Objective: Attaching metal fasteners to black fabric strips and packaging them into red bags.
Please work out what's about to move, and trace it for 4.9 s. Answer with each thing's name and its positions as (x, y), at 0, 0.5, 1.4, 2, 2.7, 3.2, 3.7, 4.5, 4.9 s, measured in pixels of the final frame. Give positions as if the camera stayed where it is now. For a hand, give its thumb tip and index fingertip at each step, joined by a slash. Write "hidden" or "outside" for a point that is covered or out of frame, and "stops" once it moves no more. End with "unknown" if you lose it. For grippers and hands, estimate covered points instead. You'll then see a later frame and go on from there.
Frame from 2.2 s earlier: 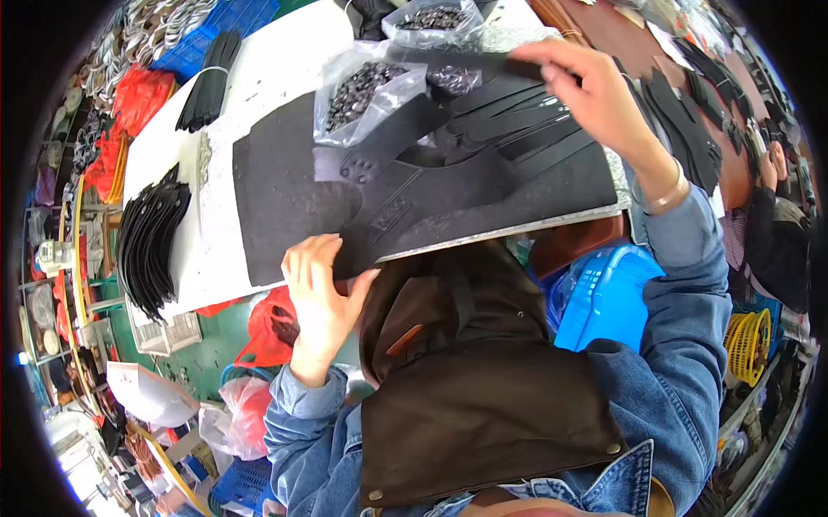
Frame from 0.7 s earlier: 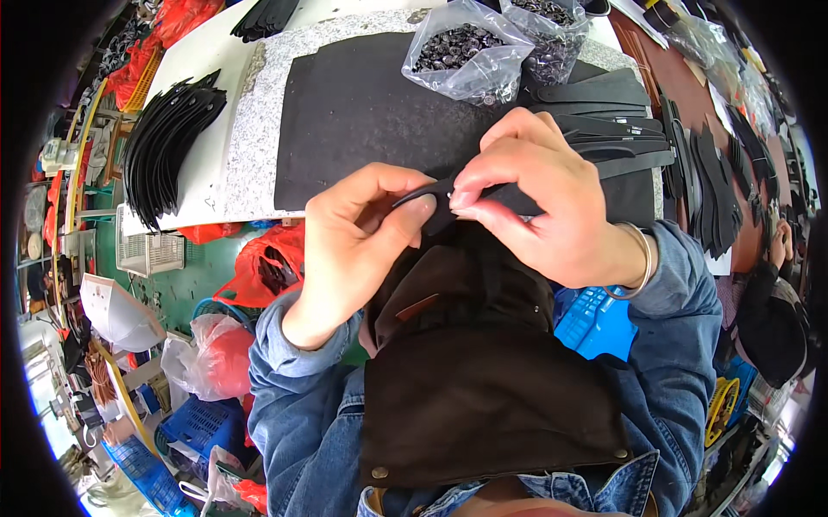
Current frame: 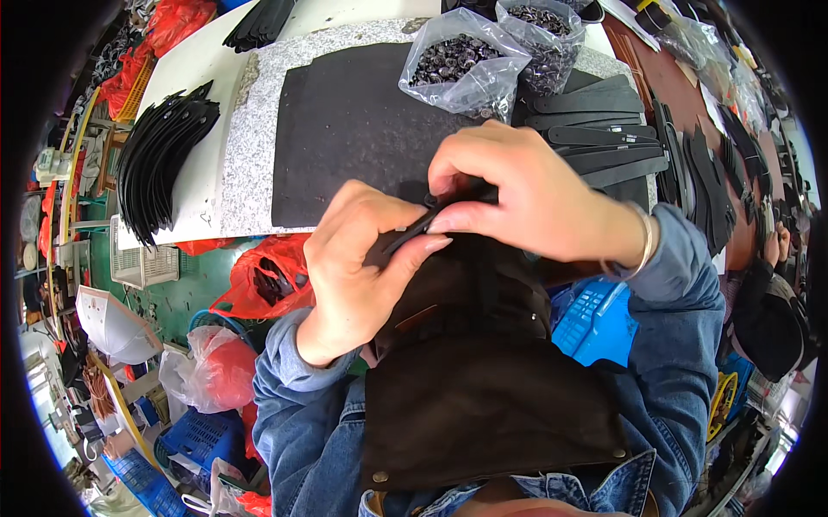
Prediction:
narrow black fabric strip: (446, 207) (482, 246) (429, 256) (406, 219) (444, 248) (451, 271) (443, 258) (331, 254) (280, 254)
curved black fabric panel: (440, 213) (495, 200) (432, 253) (422, 204) (430, 196) (425, 203) (423, 221) (402, 232) (439, 230)
left hand: (438, 240)/(422, 214) (441, 263)/(435, 245) (440, 260)/(423, 244) (340, 245)/(306, 233) (409, 208)/(397, 194) (422, 203)/(412, 198) (433, 238)/(407, 227) (405, 220)/(389, 210) (423, 228)/(419, 215)
right hand: (443, 209)/(455, 181) (453, 51)/(460, 52) (441, 287)/(449, 236) (496, 232)/(497, 204) (547, 29)/(557, 24) (468, 179)/(477, 164) (473, 211)/(499, 192) (452, 50)/(444, 40) (441, 211)/(436, 206)

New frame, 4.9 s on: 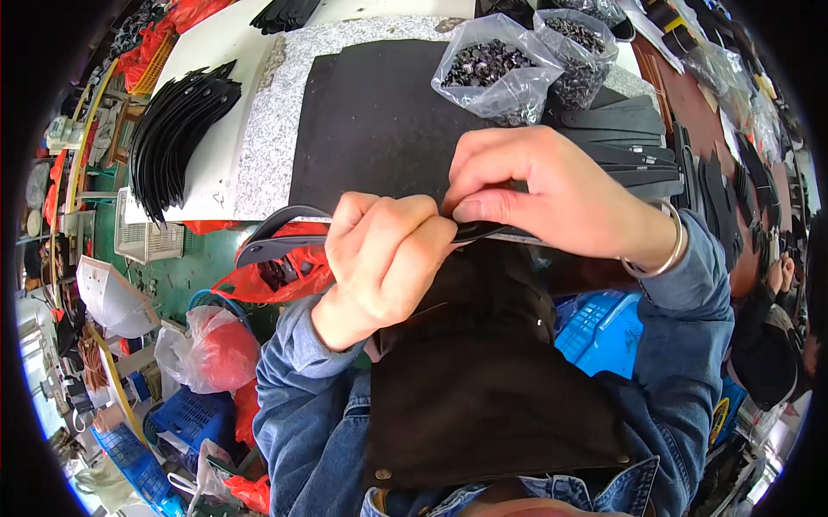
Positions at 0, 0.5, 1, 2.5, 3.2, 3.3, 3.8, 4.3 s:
narrow black fabric strip: (300, 242) (316, 259) hidden hidden hidden hidden hidden hidden
curved black fabric panel: (463, 233) (476, 282) (475, 266) (127, 119) hidden hidden hidden hidden
stack of riveted black fabric pieces: (175, 136) (175, 136) (175, 136) (175, 136) (172, 159) (165, 157) (190, 144) (165, 156)
left hand: (445, 229)/(446, 216) (458, 269)/(466, 256) (468, 272)/(465, 257) (94, 194)/(88, 160) (141, 156)/(146, 145) (122, 184)/(126, 177) (232, 303)/(235, 295) (248, 340)/(250, 338)
right hand: (467, 214)/(462, 209) (484, 264)/(502, 250) (485, 251)/(489, 242) (463, 234)/(438, 195) (212, 111)/(218, 124) (230, 112)/(238, 120) (274, 111)/(293, 113) (319, 103)/(351, 74)

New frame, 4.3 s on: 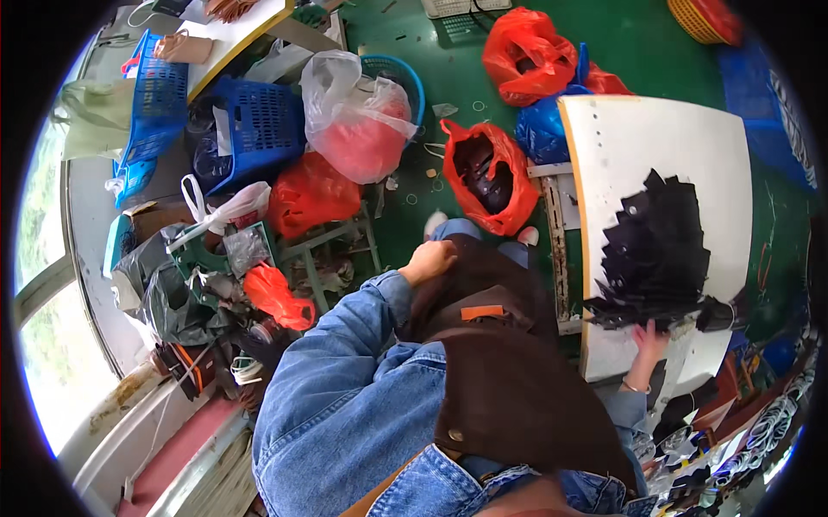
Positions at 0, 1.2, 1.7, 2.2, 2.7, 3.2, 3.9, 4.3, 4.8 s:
translucent white plastic bag: (356, 116) (327, 80) (345, 89) (348, 105) (336, 94) (344, 111) (353, 94) (360, 86) (358, 85)
bundle of red plastic bags: (366, 136) (366, 136) (354, 135) (369, 146) (346, 136) (378, 125) (378, 140) (372, 132) (383, 126)
left hand: (453, 257)/(451, 250) (277, 91)/(296, 89) (336, 159)/(340, 156) (369, 136)/(372, 131) (326, 125)/(333, 123) (302, 170)/(302, 155) (356, 154)/(360, 149) (318, 137)/(321, 139) (349, 126)/(353, 124)
right hand: (648, 319)/(663, 325) (348, 130)/(350, 109) (366, 128)/(364, 125) (389, 149)/(392, 152) (358, 133)/(357, 129) (435, 87)/(440, 82) (367, 137)/(372, 137) (385, 122)/(383, 120) (378, 120)/(382, 114)

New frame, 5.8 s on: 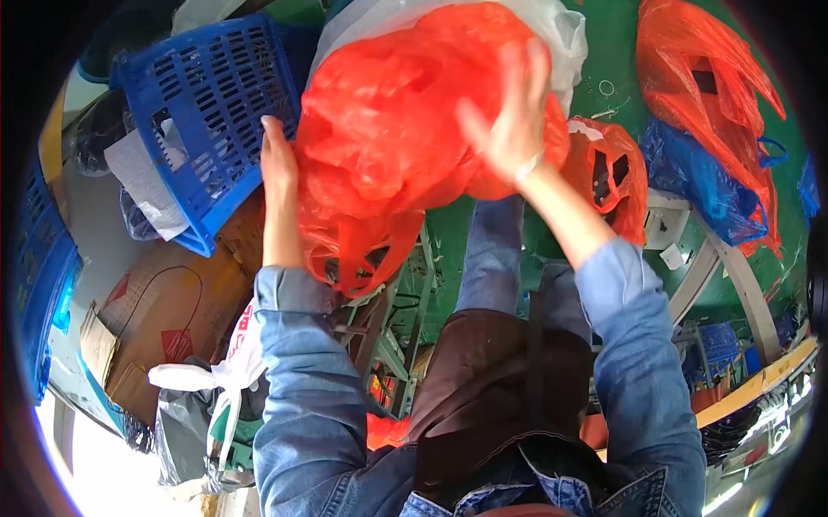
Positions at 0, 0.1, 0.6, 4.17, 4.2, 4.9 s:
stack of riveted black fabric pieces: (731, 429) (731, 429) (731, 429) (734, 394) (734, 394) (709, 430)
bundle of red plastic bags: (420, 110) (426, 112) (454, 104) hidden hidden (454, 122)
red plastic bag: hidden (314, 202) (172, 297) (636, 207) stops
left hand: (269, 118)/(278, 127) (293, 150)/(287, 162) unknown
right hand: (441, 123)/(475, 61) (433, 167)/(420, 119) (426, 149)/(426, 126) (703, 421)/(699, 414) (705, 421)/(699, 415) (698, 428)/(703, 412)

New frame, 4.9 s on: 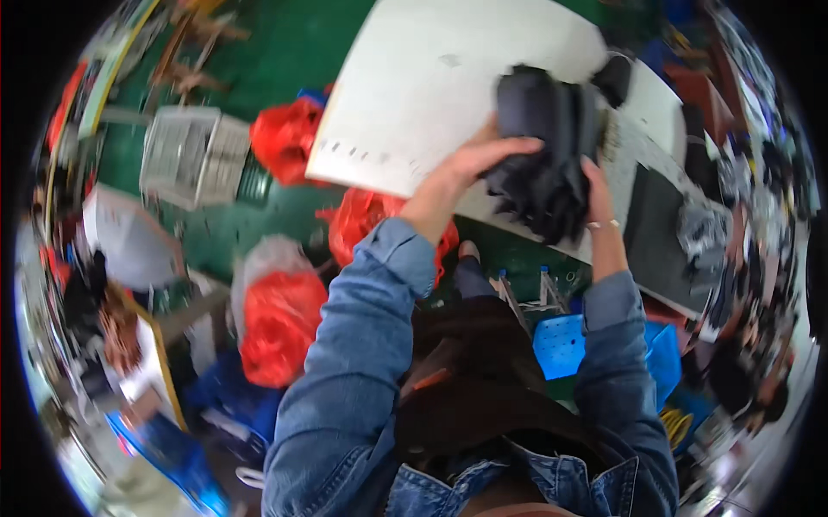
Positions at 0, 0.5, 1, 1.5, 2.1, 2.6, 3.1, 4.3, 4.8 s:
stack of riveted black fabric pieces: (546, 149) (358, 302) (390, 234) (403, 242) (371, 206) (371, 206) hidden hidden hidden
red plastic bag: (375, 222) (375, 222) (375, 222) (379, 247) (377, 229) (401, 231) (367, 230) (314, 211) (317, 192)
red plastic bag with dark contents: (362, 239) (362, 239) (362, 239) (362, 239) (362, 239) (375, 217) (343, 226) (316, 211) (331, 198)
left hand: (539, 146)/(524, 118) (395, 343)/(381, 310) (386, 233)/(383, 228) (394, 308)/(395, 306) (403, 242)/(403, 238) (359, 199)/(342, 224) (361, 285)/(363, 277) (302, 253)/(296, 233) (296, 216)/(286, 209)
right hand: (583, 159)/(579, 145) (443, 306)/(439, 266) (409, 235)/(421, 221) (414, 243)/(425, 218) (419, 254)/(418, 240) (433, 241)/(432, 232) (388, 242)/(388, 233) (329, 194)/(329, 192) (374, 192)/(377, 190)

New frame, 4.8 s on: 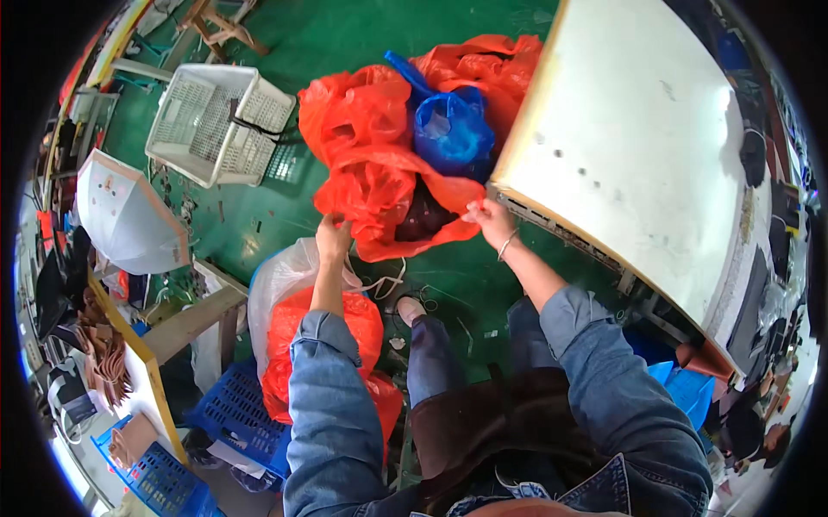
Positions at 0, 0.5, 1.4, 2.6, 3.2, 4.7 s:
red plastic bag: (382, 196) (363, 221) hidden hidden hidden hidden
red plastic bag with dark contents: (401, 207) (369, 222) hidden hidden hidden hidden
blue plastic stool: (657, 375) (657, 375) (641, 385) hidden hidden hidden
left hand: (349, 224)/(333, 212) (397, 345)/(388, 339) (705, 345)/(728, 330) (698, 352)/(709, 326) (754, 347)/(746, 312) (771, 346)/(760, 330)
right hand: (467, 209)/(469, 208) (587, 383)/(585, 368) (634, 368)/(631, 371) (650, 349)/(646, 342) (718, 378)/(714, 373) (766, 356)/(766, 347)

